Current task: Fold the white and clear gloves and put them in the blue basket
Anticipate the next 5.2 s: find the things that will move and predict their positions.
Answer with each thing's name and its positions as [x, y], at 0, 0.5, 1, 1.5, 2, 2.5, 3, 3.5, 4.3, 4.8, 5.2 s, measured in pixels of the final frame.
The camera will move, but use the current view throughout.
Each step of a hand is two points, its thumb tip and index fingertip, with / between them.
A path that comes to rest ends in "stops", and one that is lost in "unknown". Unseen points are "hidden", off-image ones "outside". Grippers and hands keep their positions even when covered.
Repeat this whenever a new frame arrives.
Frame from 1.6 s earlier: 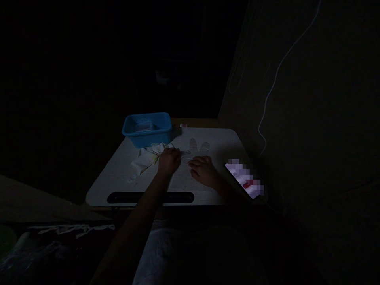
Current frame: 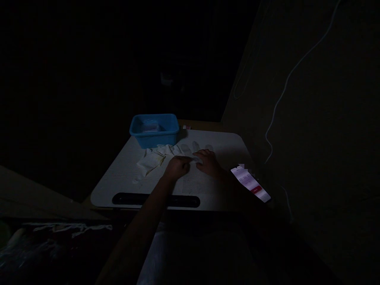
clear plastic glove: [193, 168] [192, 164] [193, 164] [193, 164] [195, 164] [196, 163] [195, 164] [195, 164] [197, 164] stops
left hand: [187, 165]/[194, 161] [183, 157]/[185, 156] [187, 162]/[185, 154] [185, 162]/[184, 156] [191, 167]/[189, 166] [191, 169]/[187, 158] [189, 170]/[186, 160] [182, 163]/[180, 154] [191, 167]/[188, 156] stops
right hand: [197, 164]/[192, 154] [198, 163]/[192, 160] [202, 159]/[195, 155] [201, 161]/[195, 153] [203, 161]/[193, 154] [203, 160]/[194, 153] [202, 160]/[195, 155] [201, 159]/[197, 160] [202, 158]/[198, 159] [204, 158]/[199, 159] [214, 155]/[207, 153]

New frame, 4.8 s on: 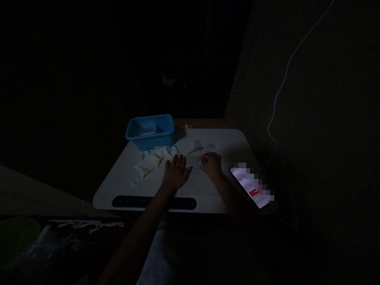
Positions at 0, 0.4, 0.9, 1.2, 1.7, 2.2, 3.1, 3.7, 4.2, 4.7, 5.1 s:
clear plastic glove: [196, 164] [198, 163] [199, 162] [200, 161] [200, 162] [200, 161] [201, 168] [201, 168] [201, 167] [200, 172] [200, 178]
smartphone: [251, 186] [251, 186] [251, 186] [251, 186] [251, 186] [251, 186] [251, 191] [240, 177] [239, 164] stops
left hand: [190, 168]/[186, 158] [190, 168]/[186, 158] [186, 162]/[186, 155] [189, 155]/[192, 151] [193, 163]/[193, 158] [192, 159]/[190, 154] [186, 182]/[191, 170] [186, 181]/[189, 181] [187, 179]/[190, 178] [187, 183]/[188, 187] [183, 183]/[182, 184]
right hand: [203, 158]/[199, 159] [213, 154]/[206, 152] [215, 153]/[212, 146] [214, 153]/[211, 147] [215, 154]/[211, 148] [212, 153]/[209, 148] [232, 170]/[233, 153] [231, 177]/[232, 155] [224, 174]/[216, 159] [218, 180]/[214, 180] [213, 185]/[212, 184]

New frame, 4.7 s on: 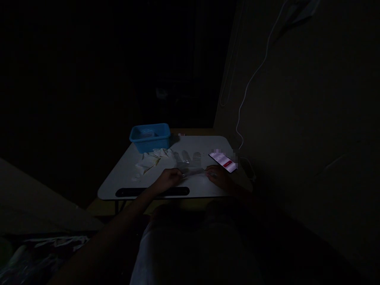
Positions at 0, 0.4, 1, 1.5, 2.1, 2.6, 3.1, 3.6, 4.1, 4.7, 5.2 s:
left hand: [181, 176]/[182, 179] [178, 173]/[177, 176] [180, 168]/[179, 170] [180, 169]/[177, 158] [188, 174]/[187, 165] [179, 161]/[182, 156] [186, 164]/[185, 156] [183, 161]/[182, 155] [183, 163]/[183, 157] [184, 161]/[183, 156] [186, 166]/[185, 158]
right hand: [207, 174]/[204, 174] [203, 177]/[202, 177] [203, 165]/[203, 168] [203, 165]/[203, 165] [200, 157]/[200, 155] [202, 159]/[201, 151] [194, 162]/[188, 154] [200, 159]/[200, 150] [203, 161]/[203, 148] [205, 159]/[201, 151] [204, 158]/[199, 150]

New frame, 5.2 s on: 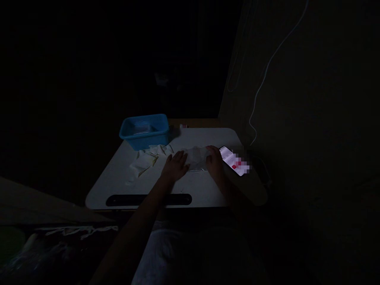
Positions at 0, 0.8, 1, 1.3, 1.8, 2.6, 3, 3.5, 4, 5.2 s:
left hand: [188, 165]/[187, 155] [189, 165]/[184, 154] [181, 161]/[180, 154] [187, 159]/[188, 151] [175, 153]/[175, 148] [178, 156]/[178, 150] [181, 154]/[181, 152] [179, 152]/[178, 153] [183, 157]/[183, 150] [187, 160]/[190, 150]
right hand: [208, 157]/[203, 147] [196, 162]/[201, 153] [196, 162]/[202, 153] [195, 161]/[202, 153] [209, 156]/[206, 148] [209, 158]/[205, 148] [209, 157]/[206, 148] [208, 156]/[207, 148] [209, 157]/[208, 149] [209, 159]/[206, 157]

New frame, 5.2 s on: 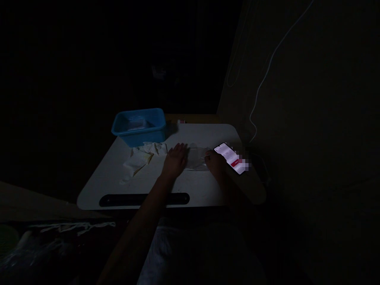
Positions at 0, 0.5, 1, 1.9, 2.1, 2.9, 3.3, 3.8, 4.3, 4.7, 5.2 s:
left hand: [185, 157]/[188, 147] [185, 160]/[182, 150] [185, 159]/[181, 149] [184, 159]/[180, 150] [185, 159]/[180, 149] [185, 159]/[180, 149] [185, 159]/[178, 149] [185, 159]/[177, 149] [185, 159]/[177, 149] [182, 156]/[176, 148] [186, 161]/[181, 150]
right hand: [207, 156]/[204, 154] [207, 155]/[204, 149] [207, 159]/[203, 152] [182, 171]/[184, 158] [190, 171]/[196, 158] [187, 158]/[187, 147] [190, 157]/[198, 147] [192, 157]/[197, 147] [195, 156]/[199, 147] stops

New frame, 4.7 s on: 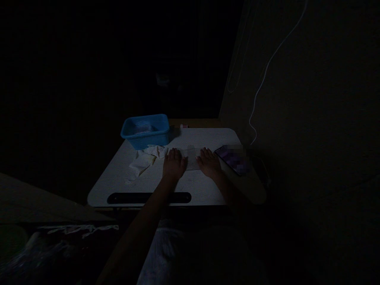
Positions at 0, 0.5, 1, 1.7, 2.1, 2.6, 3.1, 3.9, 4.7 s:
right hand: [197, 158]/[200, 150] [196, 157]/[200, 150] [196, 158]/[200, 148] [195, 160]/[199, 151] [193, 162]/[192, 153] [194, 159]/[199, 151] [192, 163]/[194, 154] stops

